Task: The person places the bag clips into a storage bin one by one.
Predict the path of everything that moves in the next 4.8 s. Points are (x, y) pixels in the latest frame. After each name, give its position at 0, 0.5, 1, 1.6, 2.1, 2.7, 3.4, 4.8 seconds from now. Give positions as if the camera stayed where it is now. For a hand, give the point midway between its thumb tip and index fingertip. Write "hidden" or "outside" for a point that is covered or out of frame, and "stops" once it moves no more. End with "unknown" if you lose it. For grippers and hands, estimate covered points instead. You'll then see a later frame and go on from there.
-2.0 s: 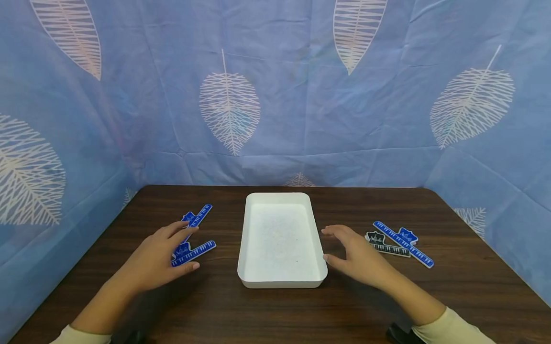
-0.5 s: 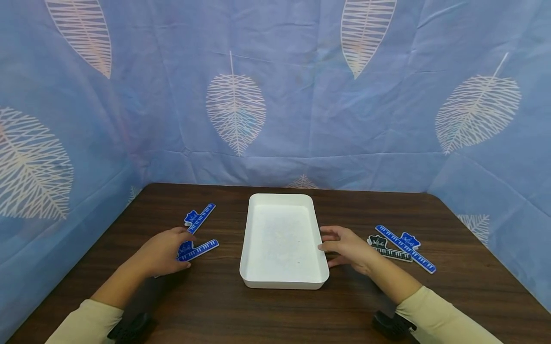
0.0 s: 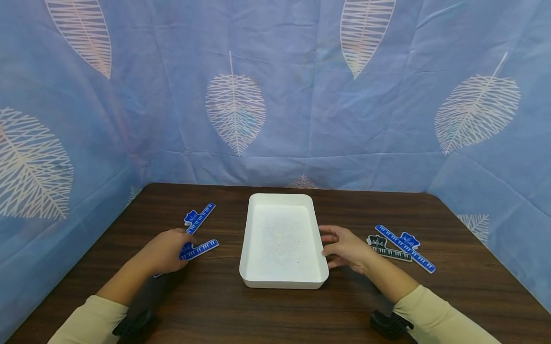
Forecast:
blue piano-key bag clip: (189, 254) (191, 254) (200, 248) (207, 240) (216, 235) (228, 227) (244, 220) (273, 215)
left hand: (199, 255) (201, 254) (209, 249) (216, 241) (225, 236) (236, 229) (251, 221) (282, 216)

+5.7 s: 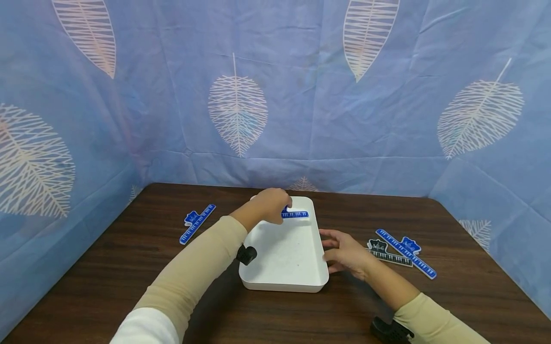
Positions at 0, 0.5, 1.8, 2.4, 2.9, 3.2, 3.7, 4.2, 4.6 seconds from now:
left hand: (293, 214) (291, 217) (291, 218) (291, 222) (287, 227) (285, 228) (274, 229) (258, 227) (242, 223)

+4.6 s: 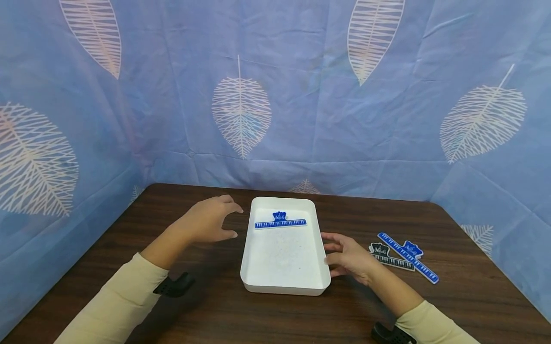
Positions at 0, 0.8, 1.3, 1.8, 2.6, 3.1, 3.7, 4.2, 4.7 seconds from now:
blue piano-key bag clip: (198, 223) (198, 223) (198, 223) (198, 223) (198, 224) (198, 225) (203, 219) (211, 216) (217, 215)
left hand: (245, 225) (216, 219) (207, 217) (210, 216) (207, 221) (207, 223) (212, 219) (220, 216) (227, 215)

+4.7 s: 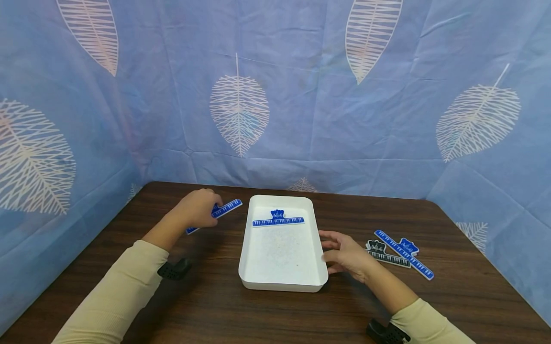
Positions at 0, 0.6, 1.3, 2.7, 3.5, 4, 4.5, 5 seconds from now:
blue piano-key bag clip: (215, 213) (226, 209) (238, 209) (260, 216) (271, 227) (280, 233) (282, 239) (282, 239)
left hand: (225, 213) (236, 211) (248, 211) (269, 218) (280, 229) (289, 236) (290, 242) (290, 241)

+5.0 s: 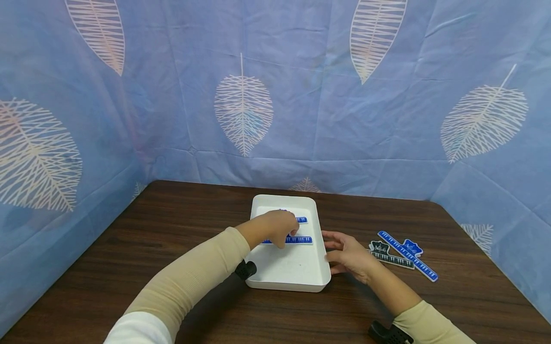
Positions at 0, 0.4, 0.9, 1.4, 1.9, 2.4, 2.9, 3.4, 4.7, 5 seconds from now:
left hand: (293, 241) (297, 237) (298, 231) (290, 226) (278, 223) (259, 217) (252, 219) (251, 223) (260, 230) (258, 230)
right hand: (329, 245) (329, 245) (328, 245) (328, 244) (328, 244) (328, 244) (328, 247) (332, 247) (343, 248) (347, 253)

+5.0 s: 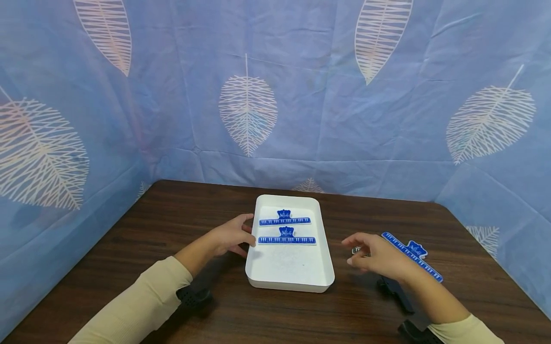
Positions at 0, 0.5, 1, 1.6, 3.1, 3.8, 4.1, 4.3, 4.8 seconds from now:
plain black bag clip: (394, 290) (394, 290) (394, 290) (394, 290) (388, 286) (377, 281) (374, 277) (372, 273) (365, 263)
right hand: (350, 253) (362, 259) (374, 263) (380, 273) (384, 286) (375, 281) (374, 277) (373, 274) (366, 266)

